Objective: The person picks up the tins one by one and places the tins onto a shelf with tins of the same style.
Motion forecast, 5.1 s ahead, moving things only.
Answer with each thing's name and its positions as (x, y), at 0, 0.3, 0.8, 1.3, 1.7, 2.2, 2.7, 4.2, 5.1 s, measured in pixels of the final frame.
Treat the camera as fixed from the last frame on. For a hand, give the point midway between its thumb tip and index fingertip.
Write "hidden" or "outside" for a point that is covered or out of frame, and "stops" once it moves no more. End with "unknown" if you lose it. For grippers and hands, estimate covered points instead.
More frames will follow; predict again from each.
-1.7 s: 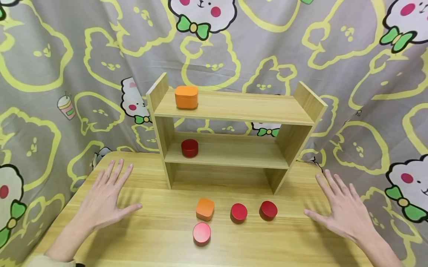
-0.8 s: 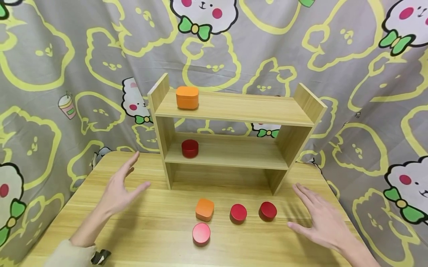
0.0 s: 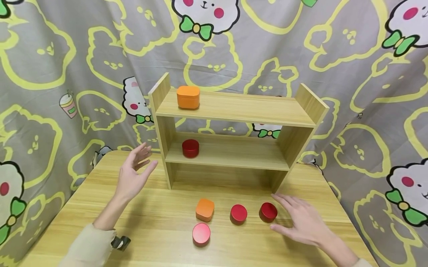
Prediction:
round red tin: (268, 212) (268, 212) (268, 212) (268, 212) (269, 212) (268, 212) (266, 211) (241, 187) (221, 161)
left hand: (151, 152) (156, 148) (160, 144) stops
right hand: (273, 212) (270, 212) (268, 212) (268, 214) (267, 214) (269, 215) (267, 214) (240, 189) (220, 163)

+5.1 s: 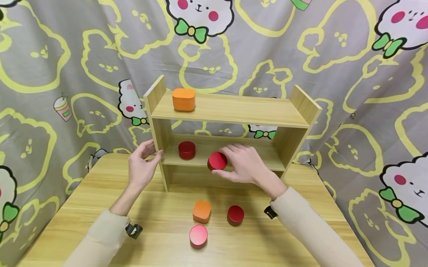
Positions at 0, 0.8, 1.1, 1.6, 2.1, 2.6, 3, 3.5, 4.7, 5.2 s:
round red tin: (217, 162) (211, 154) (210, 152) stops
right hand: (216, 164) (210, 155) (208, 153) (207, 151) (205, 151) (213, 154) (225, 162) (234, 178) (233, 212) (233, 216)

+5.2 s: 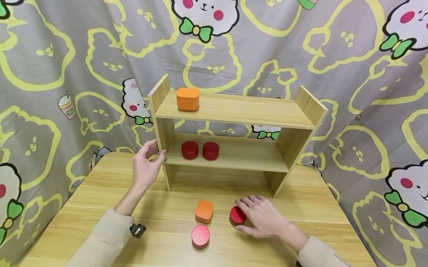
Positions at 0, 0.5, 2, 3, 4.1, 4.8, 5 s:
round red tin: (238, 216) (238, 216) (239, 217) (239, 207) (242, 186) (238, 169) (236, 166)
right hand: (236, 216) (236, 217) (238, 219) (239, 212) (241, 188) (238, 171) (237, 168)

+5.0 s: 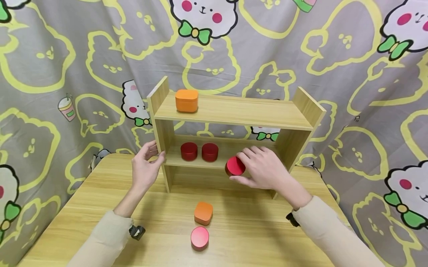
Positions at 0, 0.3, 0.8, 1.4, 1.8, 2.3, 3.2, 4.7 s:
round red tin: (235, 167) (232, 162) (231, 156) stops
right hand: (236, 169) (233, 164) (232, 159) (231, 157) (230, 155) (234, 155) (244, 174) (204, 212)

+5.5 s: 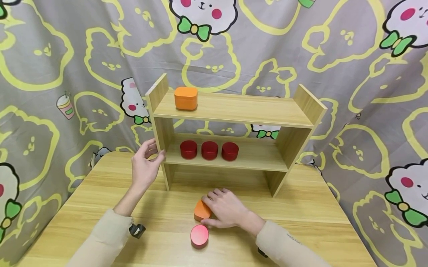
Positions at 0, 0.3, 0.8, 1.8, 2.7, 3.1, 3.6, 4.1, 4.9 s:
square orange tin: (203, 211) (203, 211) (203, 211) (205, 212) (211, 208) (213, 204) (215, 191) (216, 167) (217, 128)
right hand: (202, 213) (202, 214) (202, 212) (203, 214) (209, 210) (212, 205) (213, 192) (212, 166) (213, 126)

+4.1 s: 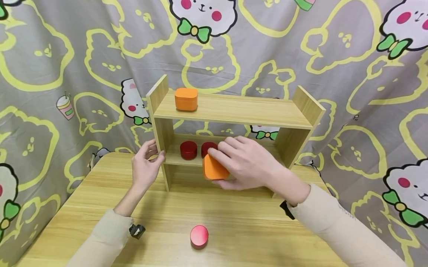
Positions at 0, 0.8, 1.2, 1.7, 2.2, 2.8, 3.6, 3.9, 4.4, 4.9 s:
square orange tin: (216, 167) (217, 128) (215, 113) (213, 107) (213, 104) stops
right hand: (212, 166) (213, 127) (211, 110) (209, 104) (209, 101) (209, 99) (219, 115) (221, 134) (216, 175) (207, 206)

